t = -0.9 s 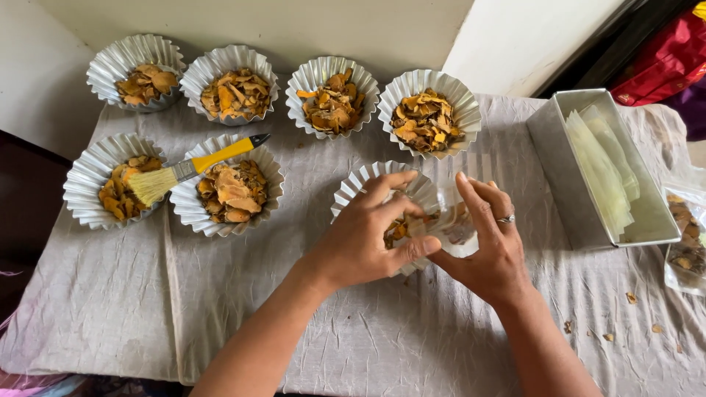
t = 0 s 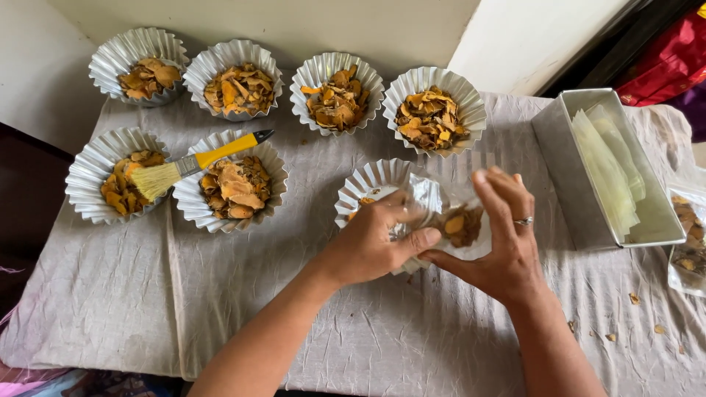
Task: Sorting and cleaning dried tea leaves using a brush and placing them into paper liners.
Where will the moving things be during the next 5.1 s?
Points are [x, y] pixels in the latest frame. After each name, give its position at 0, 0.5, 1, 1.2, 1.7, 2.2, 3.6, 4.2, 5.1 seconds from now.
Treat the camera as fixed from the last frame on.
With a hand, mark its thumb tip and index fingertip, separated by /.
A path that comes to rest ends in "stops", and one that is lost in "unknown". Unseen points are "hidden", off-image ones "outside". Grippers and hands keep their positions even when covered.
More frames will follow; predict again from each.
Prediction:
small clear plastic bag: [447, 215] [453, 205] [454, 181] [451, 177] [450, 174] [462, 187] [467, 223] [486, 199] [484, 211]
left hand: [438, 238]/[437, 246] [427, 229]/[444, 221] [415, 213]/[427, 184] [415, 211]/[419, 191] [419, 205]/[434, 188] [427, 218]/[436, 211] [438, 259]/[474, 232] [399, 248]/[398, 205] [380, 220]/[394, 216]
right hand: [426, 255]/[479, 180] [439, 248]/[514, 169] [499, 201]/[506, 188] [494, 202]/[505, 183] [484, 203]/[498, 177] [499, 200]/[509, 211] [428, 254]/[484, 188] [467, 228]/[512, 169] [463, 235]/[498, 174]

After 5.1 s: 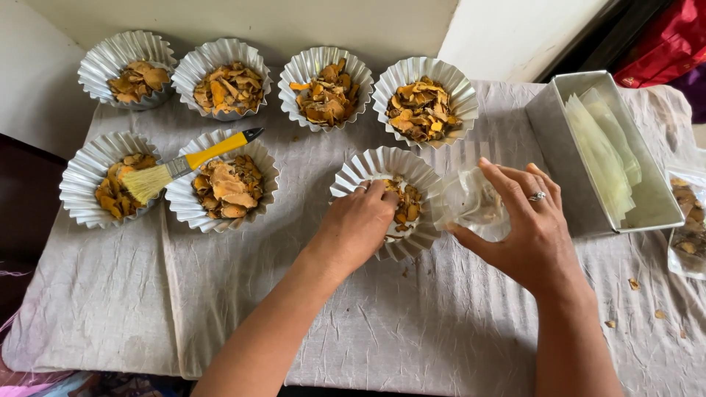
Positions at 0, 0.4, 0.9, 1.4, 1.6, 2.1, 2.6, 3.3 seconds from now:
small clear plastic bag: [471, 202] [467, 204] [446, 213] [466, 194] [465, 196] [467, 208] [446, 206] [446, 198]
pinch of dried orange-brown slices: [386, 196] [378, 185] [401, 210] hidden hidden hidden hidden hidden
pinch of dried orange-brown slices: hidden [405, 206] [406, 205] [407, 204] [402, 197] [402, 197] [396, 190] hidden
left hand: [371, 215]/[385, 211] [396, 191]/[397, 171] [432, 204]/[432, 178] [411, 230]/[413, 178] [383, 222]/[396, 202] [379, 209]/[397, 207] [405, 201]/[411, 181] [430, 159]/[436, 154]
right hand: [452, 228]/[483, 164] [441, 231]/[474, 166] [421, 235]/[456, 174] [446, 224]/[483, 159] [444, 226]/[483, 160] [452, 240]/[477, 169] [421, 232]/[450, 166] [420, 219]/[456, 158]

